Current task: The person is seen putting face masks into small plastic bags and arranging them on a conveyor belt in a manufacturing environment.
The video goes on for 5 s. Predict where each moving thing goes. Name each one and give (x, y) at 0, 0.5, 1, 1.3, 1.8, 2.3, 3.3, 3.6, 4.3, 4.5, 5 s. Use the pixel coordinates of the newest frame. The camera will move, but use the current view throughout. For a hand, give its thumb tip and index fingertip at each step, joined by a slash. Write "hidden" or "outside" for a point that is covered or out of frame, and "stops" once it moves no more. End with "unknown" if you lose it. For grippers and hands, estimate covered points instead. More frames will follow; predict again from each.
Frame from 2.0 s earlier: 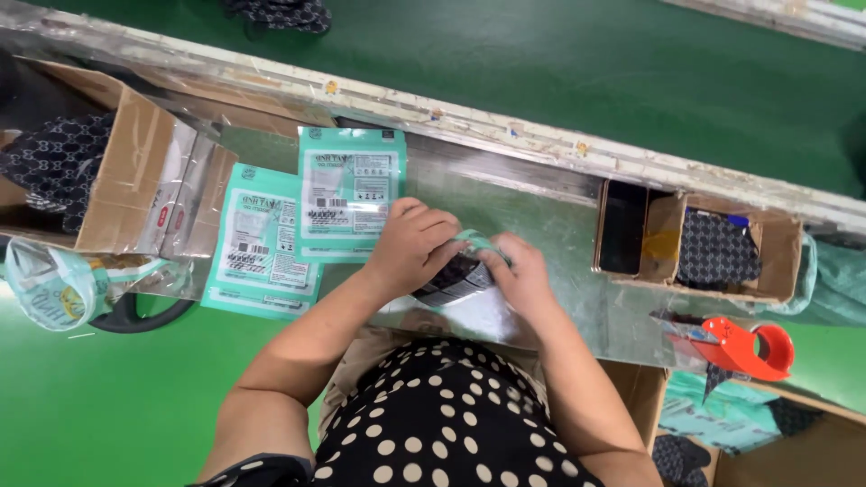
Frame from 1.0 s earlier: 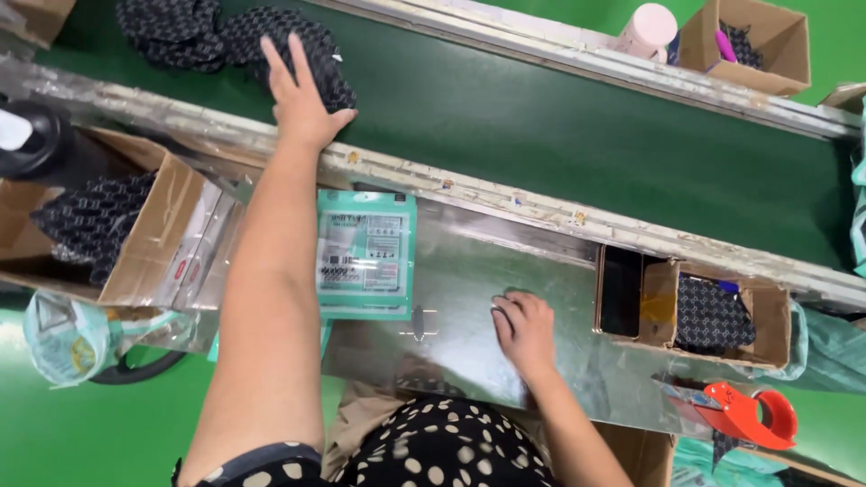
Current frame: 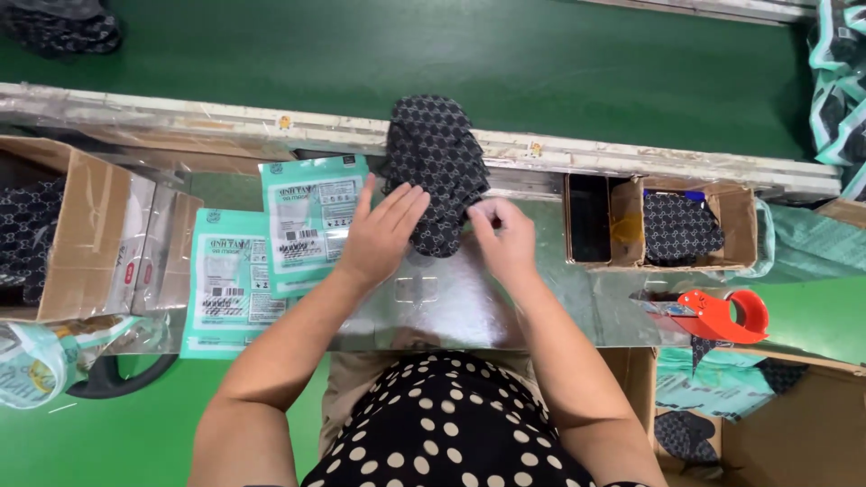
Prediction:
stack of black patterned masks: (436, 169) (449, 175) (509, 282) (471, 239) (476, 268) (468, 260) (448, 263) (438, 256) (424, 259) (410, 306) (414, 301)
teal plastic mask bag: (315, 214) (315, 214) (315, 214) (315, 214) (314, 216) (324, 232) (391, 278) (396, 285) (423, 254) (418, 302) (418, 297)
left hand: (402, 222)/(423, 193) (418, 223)/(436, 199) (452, 294)/(473, 265) (440, 309)/(444, 222) (324, 171)/(319, 157) (380, 224)/(375, 213) (420, 237)/(418, 234) (422, 233)/(417, 232) (431, 223)/(419, 218) (443, 257)/(438, 249) (440, 265)/(433, 257)
right hand: (473, 213)/(477, 213) (718, 323)/(735, 328) (492, 279)/(494, 251) (467, 292)/(464, 254) (477, 285)/(476, 270) (457, 292)/(454, 284) (448, 300)/(443, 286) (453, 284)/(449, 272) (455, 294)/(450, 276) (456, 270)/(468, 229) (449, 265)/(444, 257)

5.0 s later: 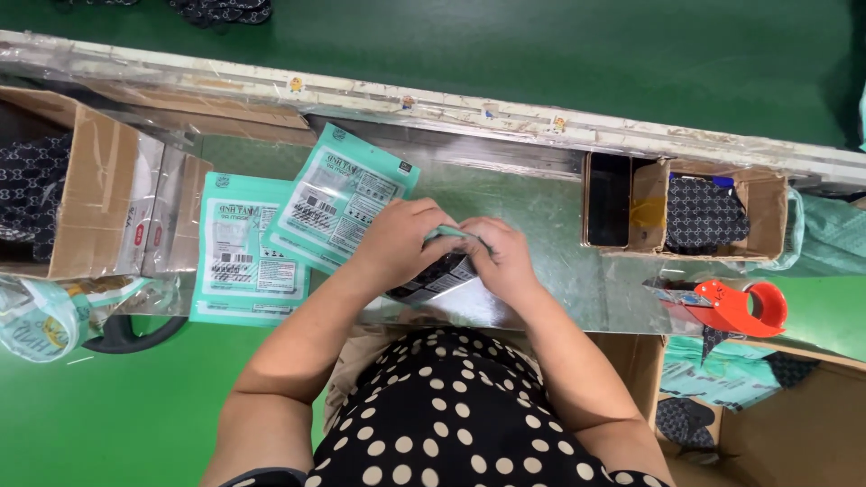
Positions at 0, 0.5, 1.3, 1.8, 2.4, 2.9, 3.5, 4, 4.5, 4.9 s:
stack of black patterned masks: (430, 275) (438, 258) hidden hidden hidden hidden hidden hidden hidden hidden
teal plastic mask bag: (436, 271) (444, 252) hidden hidden hidden hidden hidden hidden hidden hidden
stack of black patterned masks: (221, 11) (221, 11) (221, 11) outside (473, 226) (477, 252) (494, 237) (490, 224) (442, 239) (433, 240)
teal plastic mask bag: (342, 189) (342, 189) (342, 189) (342, 189) (342, 189) (342, 189) (353, 194) (387, 220) (416, 254) (425, 234)
left hand: (456, 240)/(449, 232) (441, 223)/(433, 215) (377, 102)/(347, 53) (363, 29)/outside (452, 270)/(451, 204) (421, 224)/(440, 202) (388, 176)/(373, 155) (451, 258)/(448, 252) (436, 209)/(433, 210) (447, 212)/(437, 197)
right hand: (464, 242)/(460, 233) (486, 244)/(494, 241) (473, 246)/(474, 231) (476, 243)/(479, 230) (465, 263)/(497, 211) (478, 268)/(477, 234) (489, 257)/(492, 246) (461, 252)/(461, 235) (464, 258)/(459, 247) (457, 276)/(461, 264)

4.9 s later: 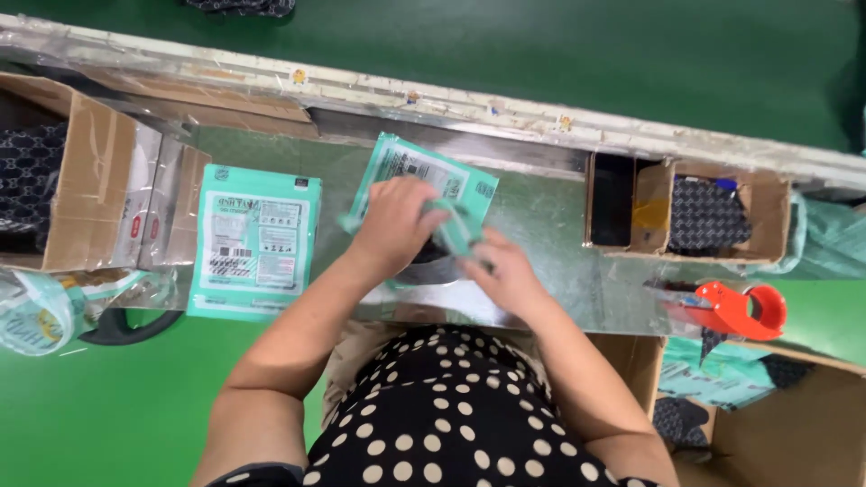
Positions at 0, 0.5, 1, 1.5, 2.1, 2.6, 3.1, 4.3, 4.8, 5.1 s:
stack of black patterned masks: (430, 246) (434, 278) (760, 141) hidden hidden hidden hidden hidden hidden hidden
teal plastic mask bag: (422, 241) (448, 270) (760, 144) hidden hidden hidden hidden hidden hidden hidden
thin stack of teal plastic bags: (436, 183) (436, 183) (432, 197) (430, 221) (252, 249) (283, 215) (283, 215) hidden hidden hidden
stack of black patterned masks: (241, 7) (241, 7) (241, 7) (241, 7) (241, 7) (241, 7) outside (514, 231) (460, 215) (449, 254)
left hand: (445, 215)/(436, 200) (453, 248)/(450, 238) (411, 197)/(407, 173) (427, 197)/(422, 180) (233, 243)/(183, 212) (270, 53)/outside (345, 29)/outside (407, 34)/(380, 14) (433, 268)/(419, 186) (419, 248)/(424, 191)
right hand: (454, 279)/(459, 267) (464, 260)/(460, 248) (724, 217)/(716, 202) (500, 238)/(502, 231) (492, 238)/(496, 233) (497, 243)/(500, 237) (501, 242)/(504, 236) (513, 258)/(516, 250) (455, 268)/(509, 195) (443, 272)/(470, 217)

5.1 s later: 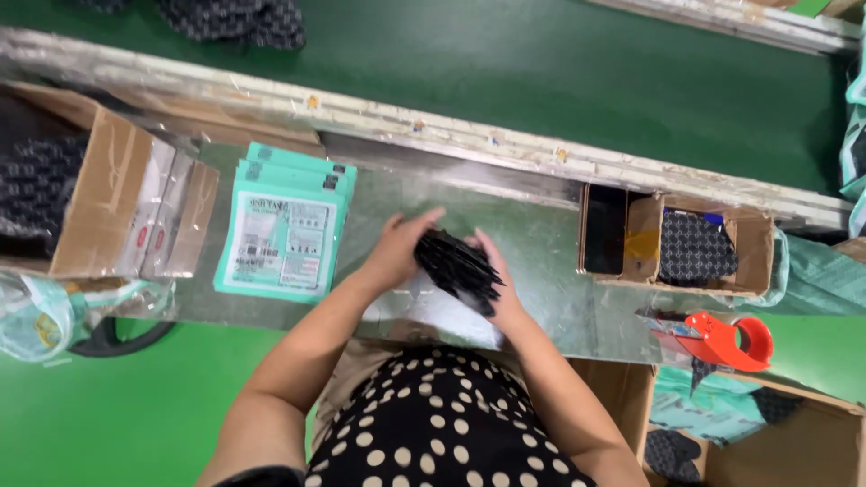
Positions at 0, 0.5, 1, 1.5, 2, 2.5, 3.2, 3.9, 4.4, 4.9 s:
stack of black patterned masks: (457, 268) (483, 256) (484, 256) (496, 250) (431, 289) (434, 304) (436, 277) hidden hidden hidden
teal plastic mask bag: (281, 239) (277, 236) (357, 192) (420, 256) (425, 297) (445, 301) (448, 275) hidden hidden hidden
teal plastic mask bag: hidden hidden hidden (472, 211) (472, 211) (472, 211) (472, 211) (462, 235) (279, 211) (272, 206)
stack of black patterned masks: (233, 20) (233, 20) (233, 20) (233, 20) (233, 20) (233, 20) (233, 20) (233, 20) (233, 20) outside
left hand: (428, 261)/(437, 206) (314, 192)/(301, 173) (385, 240)/(391, 227) (438, 232)/(432, 204) (458, 257)/(451, 254) (463, 272)/(461, 264) (451, 249)/(445, 238) (459, 216)/(448, 195) (248, 179)/(190, 150) (413, 59)/outside
right hand: (450, 286)/(479, 233) (486, 281)/(487, 266) (470, 280)/(474, 261) (463, 281)/(461, 265) (448, 305)/(441, 288) (469, 276)/(471, 254) (483, 280)/(487, 273) (506, 259)/(508, 249) (508, 259)/(509, 255) (513, 260)/(514, 254)

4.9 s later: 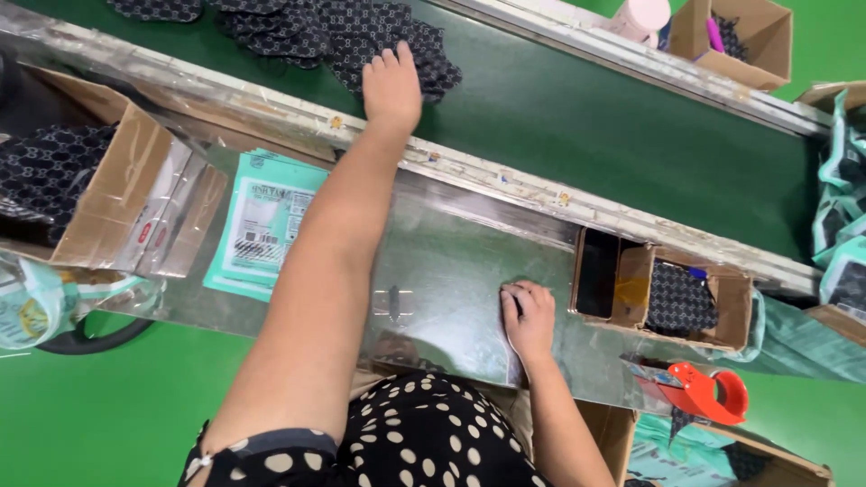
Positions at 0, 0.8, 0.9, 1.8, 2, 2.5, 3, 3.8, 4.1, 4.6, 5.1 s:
teal plastic mask bag: (268, 223) (268, 223) (268, 223) (288, 236) (351, 232) (397, 278) (414, 319) (422, 312) (437, 299) hidden hidden
stack of black patterned masks: (388, 45) (463, 283) (462, 285) (462, 287) (468, 267) (475, 277) (423, 319) (418, 311) (428, 297) hidden hidden
stack of black patterned masks: (271, 27) (271, 27) (271, 27) (271, 27) (271, 27) (271, 27) (271, 27) (271, 27) (271, 27) (271, 27) (310, 5)
left hand: (422, 99)/(396, 40) (435, 305)/(445, 233) (445, 299)/(452, 230) (317, 200)/(303, 195) (392, 251)/(404, 236) (431, 246)/(429, 226) (461, 292)/(456, 283) (441, 284)/(431, 270) (425, 252)/(423, 246) (324, 78)/outside (333, 76)/(328, 60)
right hand: (505, 295)/(507, 289) (460, 301)/(504, 246) (451, 310)/(508, 257) (465, 299)/(460, 284) (453, 297)/(458, 290) (449, 307)/(447, 296) (426, 326)/(427, 313) (455, 291)/(463, 288) (480, 293)/(483, 294) (486, 288)/(493, 270) (484, 274)/(488, 261)

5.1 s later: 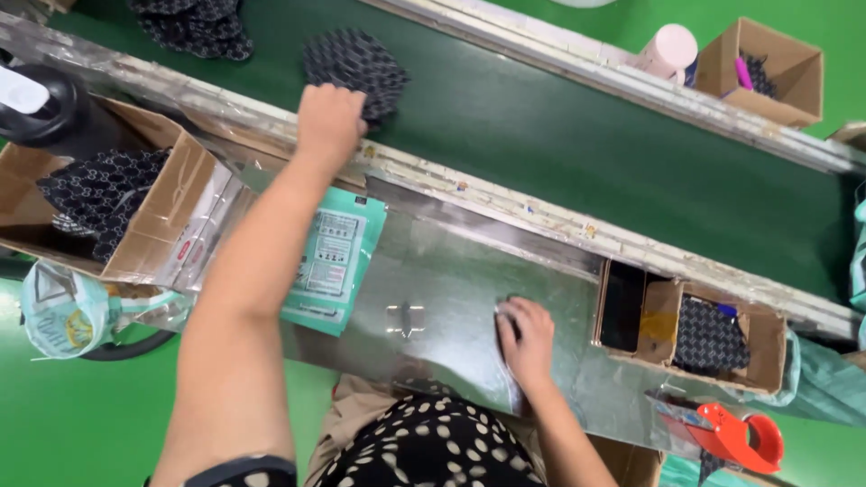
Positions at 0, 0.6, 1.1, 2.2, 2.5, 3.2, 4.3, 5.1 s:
stack of black patterned masks: (355, 74) (485, 331) (500, 342) (497, 330) (473, 356) (485, 340) (474, 335) (443, 384)
few black patterned masks: hidden (440, 147) (479, 150) hidden hidden hidden hidden hidden
teal plastic mask bag: (329, 254) (329, 254) (329, 254) (329, 254) (329, 254) (318, 293) (437, 370) (457, 391)
left hand: (363, 123)/(359, 109) (440, 201)/(443, 179) (469, 190)/(477, 154) (457, 360)/(467, 273) (443, 338)/(458, 310) (340, 234)/(325, 229) (445, 301)/(439, 303) (469, 343)/(468, 335)
right hand: (501, 318)/(505, 306) (490, 345)/(499, 315) (488, 354)/(491, 343) (464, 352)/(478, 320) (459, 346)/(497, 305) (483, 345)/(491, 332) (465, 356)/(462, 340) (472, 343)/(470, 336)

